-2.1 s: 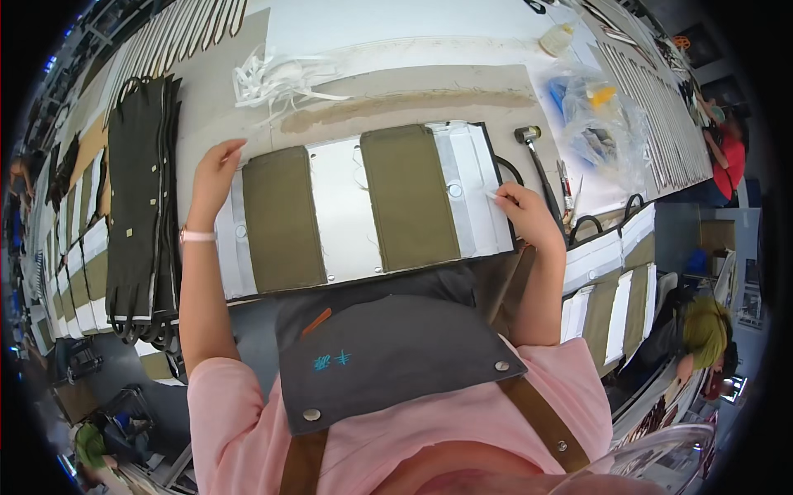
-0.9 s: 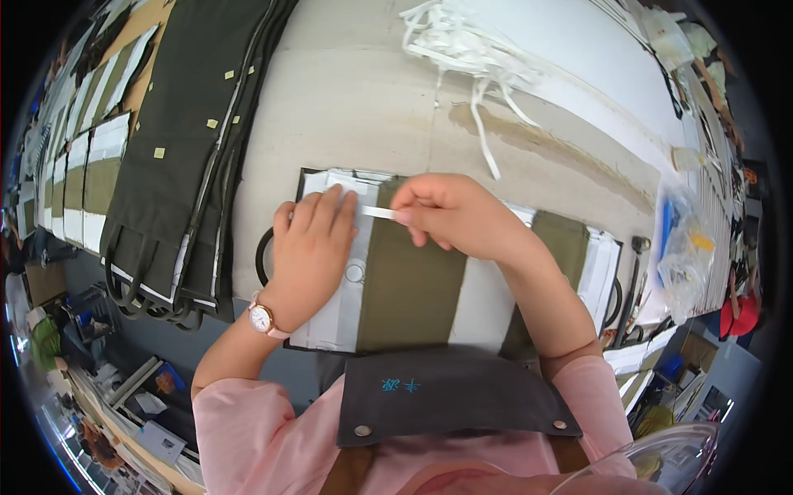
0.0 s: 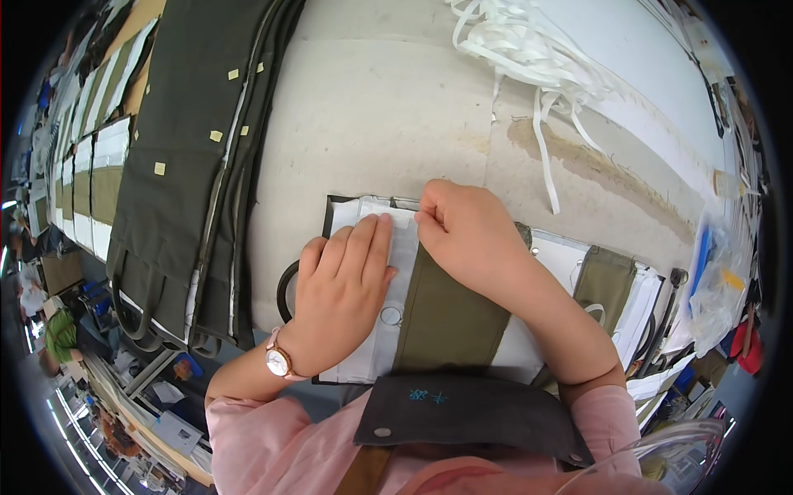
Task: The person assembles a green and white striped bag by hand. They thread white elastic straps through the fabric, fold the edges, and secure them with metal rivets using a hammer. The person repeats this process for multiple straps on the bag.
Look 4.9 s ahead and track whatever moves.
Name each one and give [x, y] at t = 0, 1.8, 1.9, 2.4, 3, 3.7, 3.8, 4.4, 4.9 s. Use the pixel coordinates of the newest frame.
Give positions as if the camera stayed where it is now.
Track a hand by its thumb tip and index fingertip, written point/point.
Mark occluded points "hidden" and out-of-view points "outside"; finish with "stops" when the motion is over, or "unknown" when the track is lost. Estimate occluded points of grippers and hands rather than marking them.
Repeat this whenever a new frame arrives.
white strap: [595, 311] [438, 221] [435, 220] [514, 242] [536, 245] [530, 241] [530, 241] [520, 235] [545, 250]
left hand: [384, 272]/[385, 219] [394, 272]/[407, 215] [412, 281]/[415, 215] [402, 277]/[414, 216] [407, 271]/[416, 216] [403, 275]/[434, 225] [406, 279]/[429, 223] [466, 299]/[496, 221] [469, 301]/[505, 230]
right hand: [422, 216]/[434, 219] [476, 244]/[447, 223] [478, 247]/[450, 226] [547, 267]/[527, 248] [547, 265]/[537, 251] [541, 263]/[535, 249] [540, 263]/[533, 249] [532, 259]/[523, 246] [587, 257]/[596, 270]

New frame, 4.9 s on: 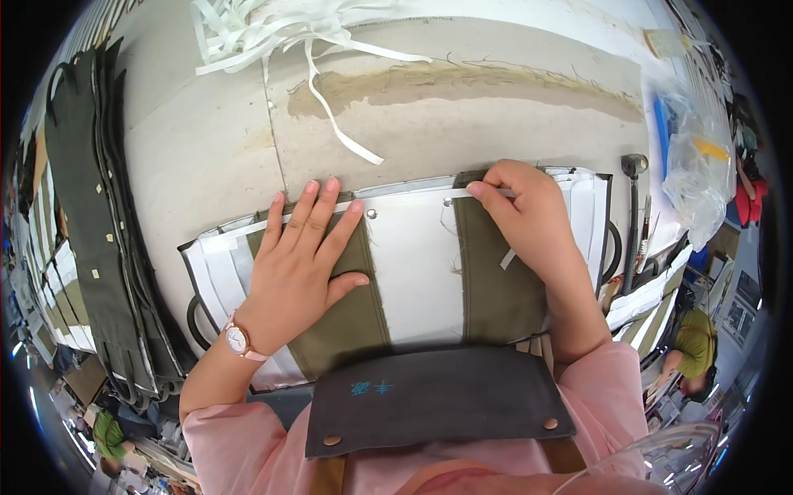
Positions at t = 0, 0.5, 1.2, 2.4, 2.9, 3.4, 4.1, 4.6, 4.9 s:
white strap: [411, 199] [409, 196] [425, 190] [444, 187] [451, 186] [451, 187] [400, 198] [434, 196] [433, 189]
left hand: [357, 281]/[350, 200] [347, 278]/[350, 200] [405, 226]/[434, 190] [424, 255]/[449, 199] [423, 244]/[476, 191] [426, 245]/[474, 189] [455, 201]/[507, 186] [482, 207]/[528, 183] [480, 204]/[526, 177]
right hand: [474, 186]/[494, 196] [465, 180]/[486, 190] [512, 190]/[526, 195] [558, 182]/[568, 192] [544, 176]/[556, 184] [542, 175]/[555, 182] [538, 173]/[551, 181] [569, 184]/[577, 190] [568, 178]/[576, 184]

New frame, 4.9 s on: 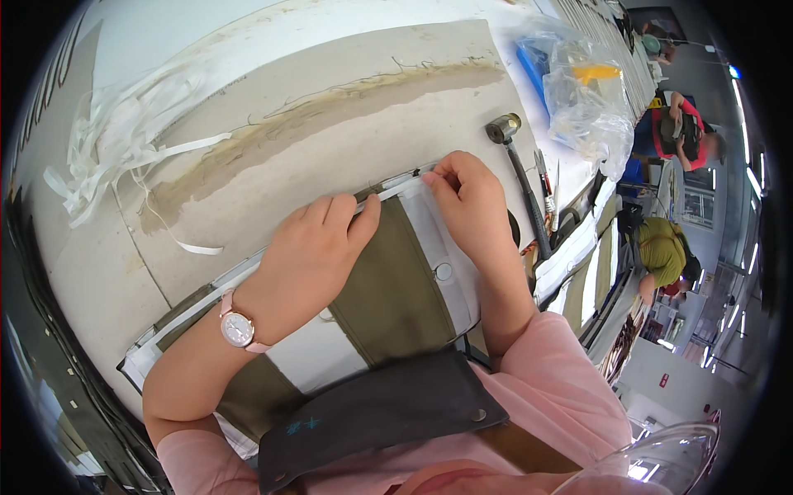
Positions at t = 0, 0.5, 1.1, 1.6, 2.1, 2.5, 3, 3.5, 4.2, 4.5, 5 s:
green and white striped bag panel: [300, 327] [300, 327] [300, 327] [300, 327] [300, 327] [300, 327] [300, 327] [321, 346] [315, 352] [318, 347] [317, 345]
white strap: [252, 271] [250, 268] [253, 264] [251, 300] stops
left hand: [338, 243]/[374, 198] [358, 233]/[387, 194] [365, 230]/[396, 195] [335, 259]/[357, 212] [158, 365]/[138, 342] [190, 378]/[165, 357] [197, 375]/[166, 350] [187, 372]/[165, 355] [156, 365]/[145, 349] [163, 366]/[155, 357] [187, 378]/[162, 361]
right hand: [428, 176]/[441, 178] [427, 174]/[439, 174] [424, 209]/[424, 183] [414, 209]/[417, 175] [433, 189]/[429, 167] [431, 188]/[430, 173] [195, 336]/[185, 332] [173, 335]/[164, 335] [181, 344]/[163, 343] stops

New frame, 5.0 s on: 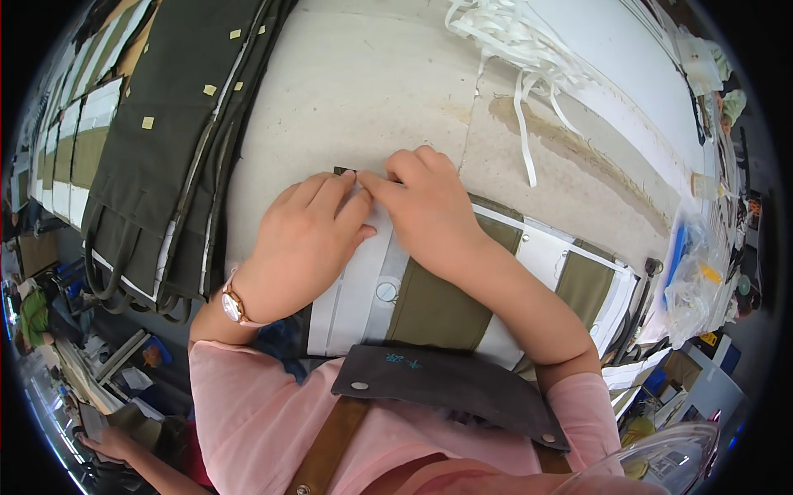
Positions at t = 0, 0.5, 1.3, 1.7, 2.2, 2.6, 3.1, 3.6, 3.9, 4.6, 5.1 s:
left hand: [360, 230]/[364, 193] [372, 240]/[379, 187] [371, 240]/[389, 187] [368, 234]/[382, 184] [366, 234]/[367, 180] [372, 246]/[386, 189] [381, 246]/[396, 190] [379, 236]/[387, 185] [375, 236]/[407, 198] [394, 243]/[409, 192] [395, 242]/[426, 200]
right hand: [386, 204]/[376, 182] [416, 213]/[402, 196] [407, 191]/[407, 180] [419, 207]/[400, 183] [406, 216]/[396, 188] [423, 196]/[426, 182] [430, 193]/[425, 187] [434, 222]/[427, 203] [442, 196]/[438, 185] [445, 229]/[439, 212] [454, 223]/[451, 203]

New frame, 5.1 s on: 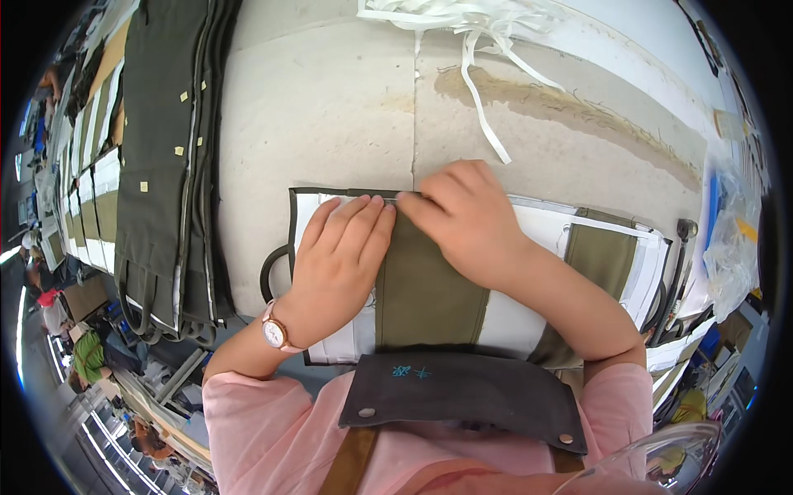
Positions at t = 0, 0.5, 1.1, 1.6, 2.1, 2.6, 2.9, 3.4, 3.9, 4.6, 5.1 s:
left hand: [376, 248]/[391, 202] [403, 258]/[417, 205] [401, 253]/[402, 205] [394, 247]/[432, 213] [412, 244]/[447, 205] [420, 246]/[445, 207] [414, 246]/[437, 205] [412, 252]/[428, 207] [455, 262]/[480, 211] [424, 251]/[433, 212] [468, 246]/[492, 210]
right hand: [430, 219]/[419, 199] [461, 203]/[464, 200] [457, 233]/[453, 221] [468, 210]/[463, 193] [486, 212]/[479, 203] [483, 231]/[476, 214] [480, 233]/[463, 208] [472, 226]/[459, 202] [504, 218]/[494, 213] [486, 224]/[482, 214] [500, 201]/[495, 197]

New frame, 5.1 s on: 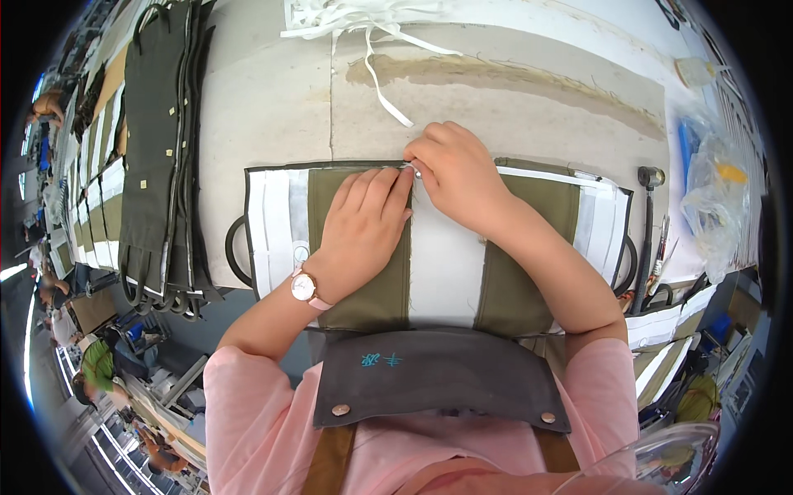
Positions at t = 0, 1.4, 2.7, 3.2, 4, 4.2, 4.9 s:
green and white striped bag panel: [447, 245] [444, 247] [428, 247] [429, 246] [413, 249] [414, 243] [416, 241]
left hand: [400, 212]/[411, 174] [416, 181]/[426, 160] [440, 177]/[440, 163] [454, 202]/[462, 179] [445, 222]/[474, 200] [444, 222]/[471, 201] [441, 219]/[468, 194]
right hand: [423, 167]/[416, 162] [477, 168]/[475, 166] [489, 170]/[478, 164] [505, 171]/[500, 156] [501, 200]/[499, 182] [509, 209]/[508, 189] [522, 216]/[526, 208]

